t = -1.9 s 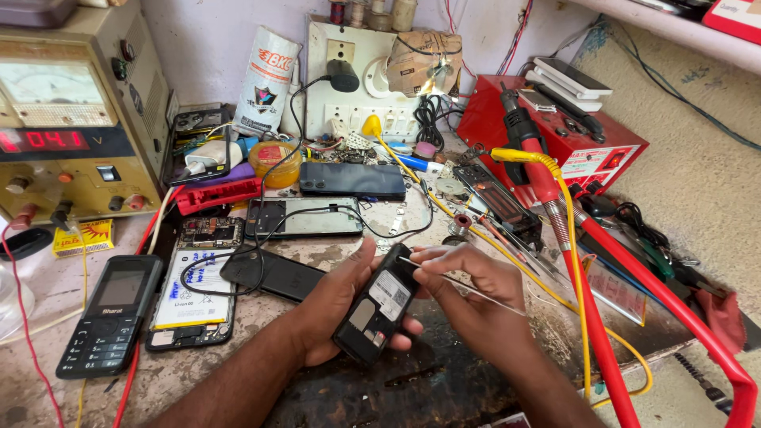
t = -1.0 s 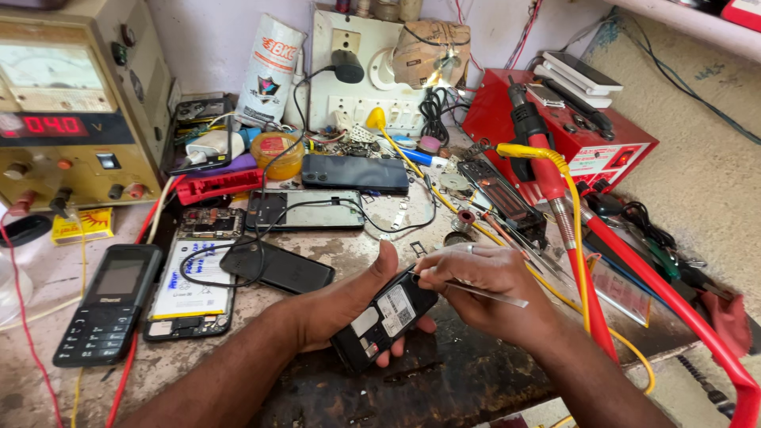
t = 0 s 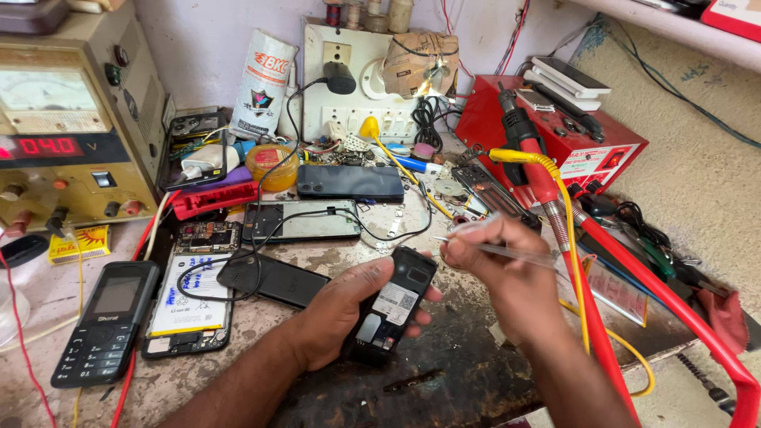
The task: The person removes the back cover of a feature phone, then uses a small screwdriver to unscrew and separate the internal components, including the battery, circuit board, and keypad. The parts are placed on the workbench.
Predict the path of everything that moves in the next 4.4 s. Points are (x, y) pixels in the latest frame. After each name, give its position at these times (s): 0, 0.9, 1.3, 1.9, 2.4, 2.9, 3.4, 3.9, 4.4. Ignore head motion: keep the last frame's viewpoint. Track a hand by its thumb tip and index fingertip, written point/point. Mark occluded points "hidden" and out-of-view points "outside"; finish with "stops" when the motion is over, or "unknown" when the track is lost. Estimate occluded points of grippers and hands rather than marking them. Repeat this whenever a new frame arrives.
black feature phone front housing: (394, 306) (394, 311) (396, 316) (367, 285) (369, 289) (368, 288) (369, 286) (369, 272) (368, 280)
black inner phone frame: (395, 306) (396, 312) (396, 316) (367, 286) (369, 289) (369, 288) (370, 286) (370, 272) (371, 279)
metal tweezers: (497, 251) (490, 299) (500, 245) (451, 353) (437, 363) (433, 371) (416, 414) (455, 382) (439, 338)
left hand: (385, 258)/(425, 269) (385, 257)/(425, 292) (388, 257)/(429, 289) (342, 232)/(386, 219) (346, 233)/(388, 226) (343, 236)/(383, 233) (339, 233)/(380, 237) (327, 226)/(364, 224) (333, 226)/(372, 211)
right hand: (453, 247)/(462, 246) (441, 281)/(452, 284) (458, 261)/(464, 254) (398, 352)/(413, 348) (380, 362)/(398, 359) (376, 361)/(394, 357) (372, 366)/(383, 371) (404, 349)/(417, 356) (387, 333)/(399, 325)

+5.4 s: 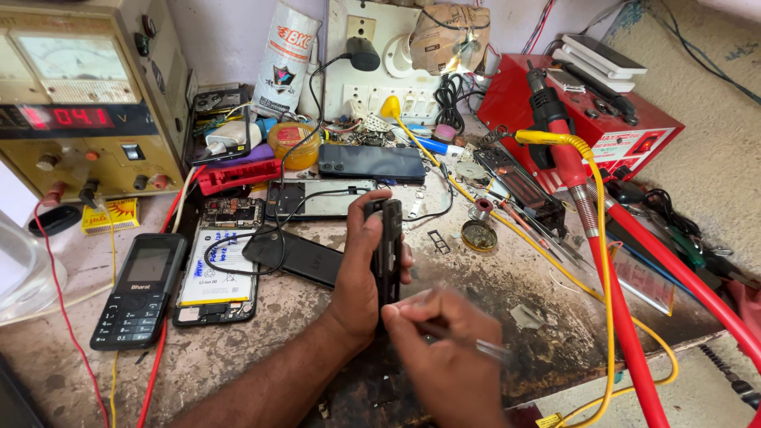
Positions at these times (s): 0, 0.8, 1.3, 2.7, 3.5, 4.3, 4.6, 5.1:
black feature phone front housing: (388, 259) (381, 261) (391, 265) (396, 277) (402, 285) (407, 270) (370, 224) (350, 239)
black inner phone frame: (394, 257) (387, 260) (406, 263) (432, 234) (429, 222) stops
blue circuit board with screen: hidden hidden hidden (401, 275) (406, 283) (478, 270) (477, 266) (461, 282)
metal tweezers: (457, 339) (465, 349) (464, 340) (493, 268) (483, 290) (583, 280) (572, 295) (542, 332)
left hand: (373, 216)/(389, 193) (361, 210)/(381, 218) (385, 221)/(400, 216) (373, 216)/(416, 213) (392, 225)/(420, 217) (401, 217)/(420, 231) (361, 190)/(334, 166) (390, 232)/(352, 199)
right hand: (390, 312)/(410, 319) (404, 312)/(410, 292) (397, 323)/(411, 311) (444, 243)/(465, 251) (422, 266)/(449, 263) (508, 256)/(551, 252) (502, 273)/(547, 271) (470, 302)/(523, 311)

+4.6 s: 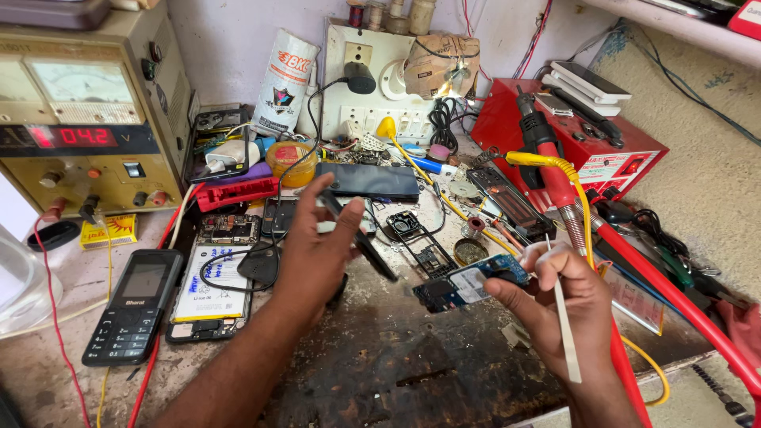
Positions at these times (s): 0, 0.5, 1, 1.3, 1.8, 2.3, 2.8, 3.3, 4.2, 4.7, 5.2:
black feature phone front housing: (361, 241) (343, 256) stops
blue circuit board with screen: (470, 283) (454, 299) (439, 308) (414, 288) (415, 294) (411, 290) (406, 280) (417, 273) (421, 280) (419, 279) (431, 287)
white keypad dome sheet: hidden hidden hidden hidden hidden hidden (403, 309) (422, 302) (429, 308) (428, 309) (440, 313)
metal tweezers: (564, 313) (533, 349) (528, 352) (546, 329) (532, 317) (523, 309) (486, 267) (471, 283) (468, 290) stops
left hand: (356, 207)/(330, 182) (384, 248)/(347, 215) (439, 328)/(452, 286) (434, 326)/(432, 256) (425, 330)/(429, 267) (434, 331)/(407, 262) (412, 275)/(410, 262) (406, 263)/(413, 258) (422, 277)/(414, 266) (422, 276)/(413, 265) (425, 286)/(436, 258)
right hand: (495, 290)/(538, 288) (463, 319)/(515, 328) (470, 328)/(515, 339) (496, 288)/(516, 304) (476, 284)/(505, 299) (480, 277)/(474, 271) (471, 309)/(485, 280) (479, 307)/(488, 285) (444, 340)/(469, 321) (443, 342)/(465, 323) (460, 328)/(448, 321)

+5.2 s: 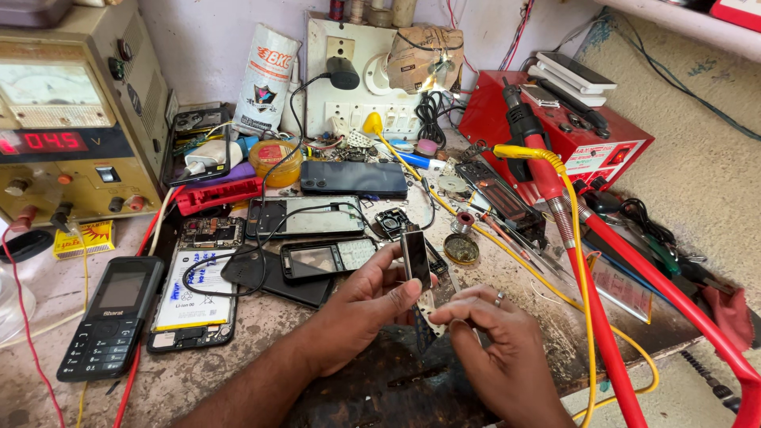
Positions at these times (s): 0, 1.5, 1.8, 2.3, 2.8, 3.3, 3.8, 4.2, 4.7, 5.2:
blue circuit board with screen: (422, 284) (416, 290) (415, 288) (411, 299) (407, 309) (398, 314) (411, 322) (413, 321) (409, 334) (400, 323)
white keypad dome sheet: (432, 310) (454, 301) (459, 294) (491, 287) (482, 297) stops
left hand: (416, 283)/(427, 254) (403, 279)/(430, 262) (400, 275)/(425, 257) (405, 290)/(417, 259) (404, 311)/(390, 241) (394, 325)/(371, 262) (412, 337)/(373, 277) (382, 298)/(404, 269) (412, 366)/(427, 312) (404, 367)/(412, 297)
right hand: (453, 324)/(440, 318) (479, 296)/(469, 298) (485, 288)/(476, 290) (507, 285)/(509, 282) (491, 293)/(504, 293) (500, 293)/(506, 289) (499, 295)/(503, 289) (532, 256)/(531, 247) (524, 254)/(520, 243) (536, 251)/(530, 244)

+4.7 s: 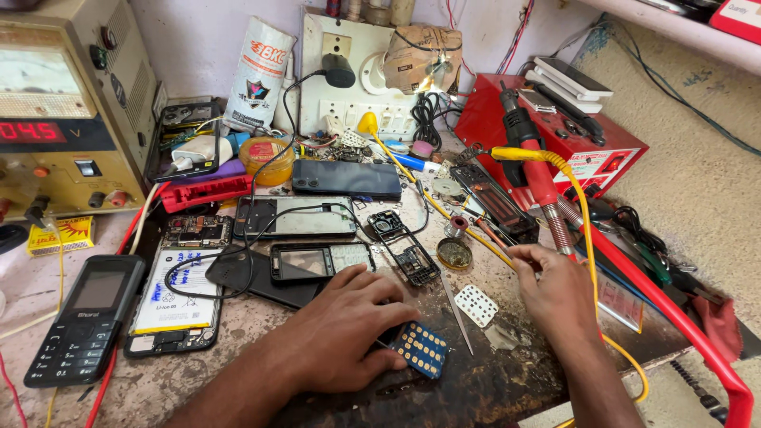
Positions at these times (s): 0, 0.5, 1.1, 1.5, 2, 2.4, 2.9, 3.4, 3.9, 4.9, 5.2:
blue circuit board with screen: (400, 339) (391, 328) stops
metal scalpel: hidden hidden hidden hidden hidden (525, 235) (523, 361) (460, 388) (462, 386) (472, 390) (468, 385)
left hand: (402, 372)/(418, 318) (394, 373)/(404, 301) (390, 365)/(409, 291) (388, 362)/(409, 288) (383, 363)/(400, 251) (386, 355)/(402, 259) (387, 356)/(402, 245) (388, 358)/(403, 249) (390, 356)/(402, 249) (383, 352)/(402, 246) (386, 350)/(399, 246)
right hand: (517, 260)/(513, 249) (529, 256)/(523, 249) (463, 263)/(457, 234) (510, 236)/(509, 226) (514, 242)/(507, 230) (534, 243)/(527, 218) (476, 342)/(461, 323) (444, 384)/(445, 372) (447, 385)/(446, 373) (453, 389)/(444, 370) (450, 383)/(444, 363)

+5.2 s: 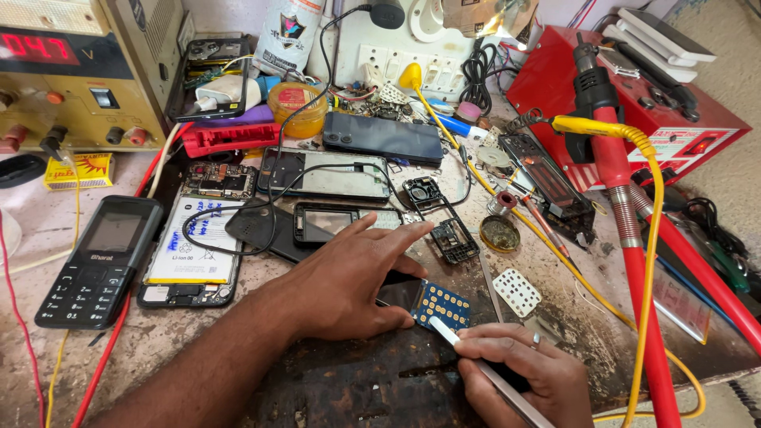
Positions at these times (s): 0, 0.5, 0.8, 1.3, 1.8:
left hand: (407, 327)/(432, 219) (404, 330)/(435, 220) (405, 329)/(433, 221) (406, 330)/(432, 221) (425, 330)/(455, 206)

